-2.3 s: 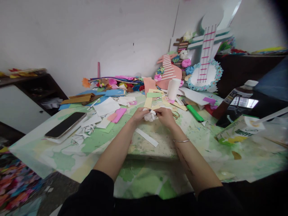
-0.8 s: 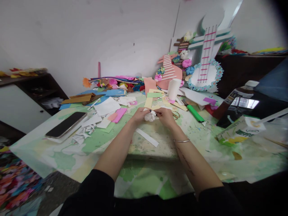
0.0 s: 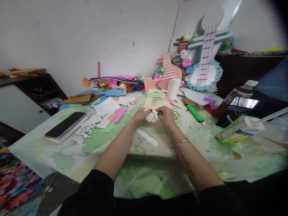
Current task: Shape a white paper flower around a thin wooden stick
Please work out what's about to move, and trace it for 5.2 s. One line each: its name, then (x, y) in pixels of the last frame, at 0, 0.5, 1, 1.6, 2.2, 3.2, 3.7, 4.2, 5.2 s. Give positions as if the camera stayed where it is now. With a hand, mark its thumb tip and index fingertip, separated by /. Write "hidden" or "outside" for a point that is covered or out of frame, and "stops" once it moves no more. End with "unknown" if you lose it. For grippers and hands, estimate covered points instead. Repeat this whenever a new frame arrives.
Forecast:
thin wooden stick: hidden hidden hidden hidden hidden (165, 107) (159, 109) (158, 108) (154, 109)
left hand: (153, 111)/(153, 113) (153, 110)/(154, 112) (153, 110)/(152, 113) (153, 110)/(152, 113) (154, 109)/(153, 111) (153, 111)/(153, 110) (155, 114)/(154, 113) (154, 112)/(151, 106) (152, 110)/(149, 109)
right hand: (160, 113)/(154, 112) (159, 115)/(156, 113) (161, 114)/(157, 113) (161, 113)/(157, 113) (161, 112)/(157, 112) (165, 107)/(162, 108) (157, 111)/(155, 109) stops

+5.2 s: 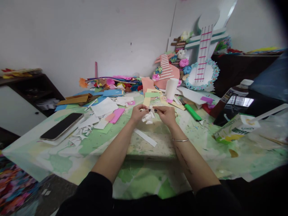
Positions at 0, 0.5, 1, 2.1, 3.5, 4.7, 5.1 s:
left hand: (150, 110)/(148, 109) (152, 111)/(149, 109) (149, 115)/(152, 109) (151, 115)/(153, 113) (151, 109)/(151, 109) stops

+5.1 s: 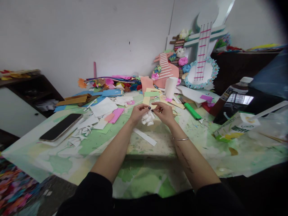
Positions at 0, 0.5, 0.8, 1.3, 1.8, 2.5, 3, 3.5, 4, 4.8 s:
white paper flower: (148, 118) (149, 117) (150, 116) (150, 113) (149, 113) (148, 111) (148, 111) (148, 113) (148, 113) (147, 109)
left hand: (151, 108)/(151, 108) (151, 108)/(151, 108) (150, 109)/(151, 107) (150, 111)/(152, 104) (151, 111)/(150, 101) (151, 111)/(150, 103) (151, 111)/(150, 103) (150, 108)/(150, 102) (151, 108)/(150, 101) (149, 111)/(150, 107)
right hand: (154, 110)/(152, 104) (156, 110)/(154, 106) (156, 109)/(156, 111) (155, 108)/(155, 111) (155, 109)/(155, 110) (154, 110)/(155, 111) (153, 110)/(156, 112) (154, 111)/(156, 112) (154, 110)/(156, 116) (155, 108)/(156, 112)

